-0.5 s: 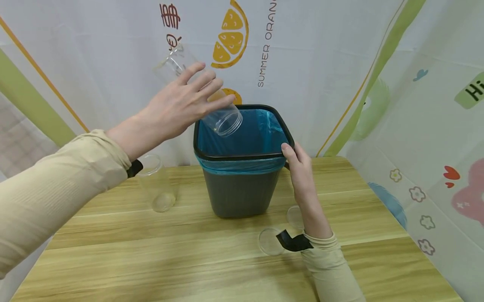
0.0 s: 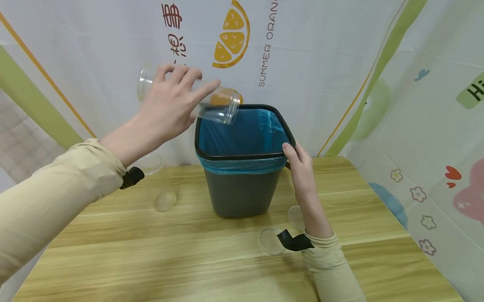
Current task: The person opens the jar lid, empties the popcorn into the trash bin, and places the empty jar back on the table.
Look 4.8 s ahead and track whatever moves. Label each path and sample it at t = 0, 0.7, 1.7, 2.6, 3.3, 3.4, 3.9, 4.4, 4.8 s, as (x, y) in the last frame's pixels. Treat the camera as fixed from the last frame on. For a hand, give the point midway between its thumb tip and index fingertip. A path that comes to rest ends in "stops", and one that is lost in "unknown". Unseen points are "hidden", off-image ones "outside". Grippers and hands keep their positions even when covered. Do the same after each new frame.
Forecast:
clear plastic jar: (190, 96) (189, 94) (170, 132) (179, 164) (185, 180) (185, 181) (188, 184) stops
left hand: (199, 93) (188, 96) (168, 126) (178, 161) (183, 176) stops

